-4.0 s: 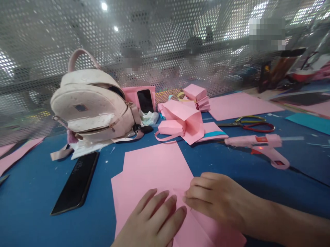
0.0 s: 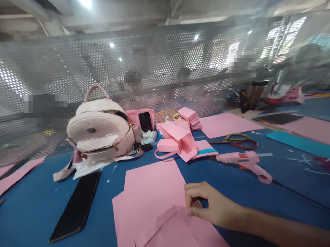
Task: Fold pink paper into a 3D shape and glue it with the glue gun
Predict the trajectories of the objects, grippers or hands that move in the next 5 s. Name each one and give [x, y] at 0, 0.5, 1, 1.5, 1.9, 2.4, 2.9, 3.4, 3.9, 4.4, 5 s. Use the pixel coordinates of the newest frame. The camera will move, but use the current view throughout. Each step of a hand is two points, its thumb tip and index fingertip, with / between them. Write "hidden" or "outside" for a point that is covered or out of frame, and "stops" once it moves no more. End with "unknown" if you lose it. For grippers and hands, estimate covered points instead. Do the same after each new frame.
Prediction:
creased pink paper sheet: [179, 233] [181, 237] [200, 245] [185, 246] [184, 244] [183, 246] [184, 242] [189, 246] outside [180, 237] [176, 235]
right hand: [185, 215]/[196, 215] [184, 215]/[196, 217] [186, 218]/[196, 219] [184, 231]/[197, 233] [183, 229]/[196, 229] [184, 229]/[197, 229] [184, 221]/[192, 224] [185, 221]/[190, 224] [188, 224]/[195, 230] [191, 211]/[200, 215] [183, 200]/[191, 205]

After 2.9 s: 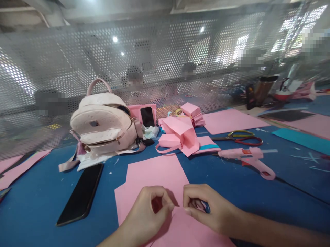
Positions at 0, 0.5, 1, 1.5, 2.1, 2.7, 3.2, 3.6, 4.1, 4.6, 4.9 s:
creased pink paper sheet: [183, 231] [188, 235] [187, 239] [180, 227] [176, 224] [183, 235] [180, 229] [174, 213] [173, 201] [179, 230] [192, 242]
left hand: [170, 207]/[170, 213] [176, 208]/[177, 216] [176, 215]/[180, 221] [170, 200]/[171, 207] [167, 191]/[165, 197] [178, 200]/[172, 209] [174, 192]/[165, 197] [162, 177]/[165, 179] [155, 181]/[136, 187] [175, 211]/[147, 211] [194, 223]/[170, 231]
right hand: [184, 212]/[191, 215] [185, 212]/[190, 215] [188, 215]/[195, 221] [191, 203]/[200, 207] [183, 193]/[191, 197] [184, 200]/[195, 204] [185, 192]/[195, 198] [187, 179]/[195, 186] [193, 165]/[201, 173] [186, 186]/[189, 198] [182, 212]/[187, 219]

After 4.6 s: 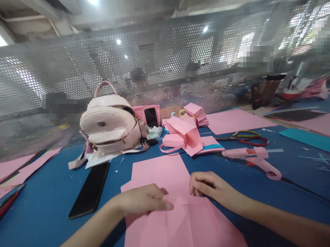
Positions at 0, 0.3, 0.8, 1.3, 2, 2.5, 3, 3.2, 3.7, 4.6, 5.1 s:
creased pink paper sheet: [183, 225] [196, 237] [197, 240] [193, 224] [191, 223] [190, 217] [189, 215] [185, 216] [187, 227] [181, 222] [191, 231]
left hand: [180, 207]/[152, 206] [198, 219]/[175, 226] [198, 222]/[173, 225] [185, 196]/[162, 206] [184, 198]/[165, 213] [181, 195]/[164, 214] [181, 196]/[160, 210] [177, 198]/[181, 215] [170, 201]/[181, 192] [174, 188]/[171, 195] [166, 217]/[191, 207]
right hand: [190, 183]/[193, 196] [186, 208]/[192, 215] [188, 214]/[198, 219] [189, 189]/[200, 198] [188, 198]/[202, 204] [187, 191]/[205, 201] [188, 192]/[211, 200] [188, 185]/[208, 196] [186, 193]/[185, 193] [186, 198]/[186, 197] [190, 201]/[193, 207]

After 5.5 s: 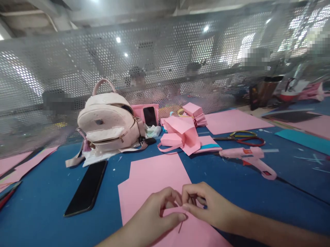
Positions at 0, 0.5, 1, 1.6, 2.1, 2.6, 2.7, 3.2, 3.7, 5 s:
creased pink paper sheet: [190, 231] [188, 229] [182, 221] [191, 234] [184, 226] [183, 225] [182, 223] [184, 227] [182, 217] [175, 207]
left hand: [186, 216]/[182, 210] [181, 208]/[164, 224] [171, 187]/[158, 208] [184, 221]/[177, 228] [175, 219]/[177, 210] [179, 209]/[182, 218] [178, 207]/[181, 218] [178, 209]/[177, 212] [171, 192]/[166, 197] [162, 185]/[144, 193]
right hand: [185, 207]/[189, 210] [186, 208]/[196, 213] [187, 186]/[197, 194] [185, 212]/[191, 216] [183, 198]/[190, 204] [187, 202]/[196, 208] [184, 200]/[194, 208] [184, 207]/[194, 213] [181, 191]/[196, 195] [185, 176]/[191, 185]

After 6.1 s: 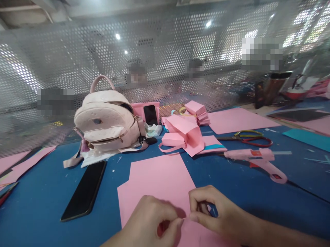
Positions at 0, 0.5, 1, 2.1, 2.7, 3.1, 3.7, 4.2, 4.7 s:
creased pink paper sheet: [195, 235] [185, 228] [177, 224] [185, 221] [181, 219] [183, 209] [178, 207] [172, 203] [169, 201]
left hand: [178, 222]/[164, 232] [167, 196]/[152, 215] [168, 188]/[166, 204] [170, 199]/[177, 208] [174, 191]/[157, 205] [160, 196]/[164, 196] [148, 180]/[146, 193] [148, 167]/[141, 176] [142, 157]/[141, 171]
right hand: [189, 219]/[201, 221] [189, 196]/[203, 200] [191, 207]/[182, 189] [189, 190]/[209, 198] [188, 191]/[200, 200] [198, 167]/[206, 179] stops

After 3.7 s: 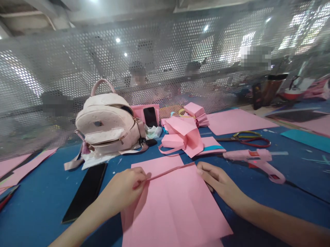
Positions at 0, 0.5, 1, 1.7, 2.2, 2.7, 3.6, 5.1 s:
creased pink paper sheet: [178, 207] [172, 204] [168, 201] [166, 199] [178, 228] [187, 240] [193, 237] [188, 244]
left hand: [148, 181]/[147, 194] [148, 168]/[142, 177] [142, 159]/[141, 172] [146, 163]/[143, 174] [164, 202]/[145, 208] [176, 211]/[181, 214] [181, 215]/[190, 212] [190, 224]/[186, 225]
right hand: [196, 168]/[205, 179] [196, 166]/[203, 178] [197, 167]/[204, 178] [197, 167]/[201, 179] [190, 197]/[187, 200] [185, 213]/[190, 218] [188, 209]/[186, 210] [186, 220]/[191, 224]

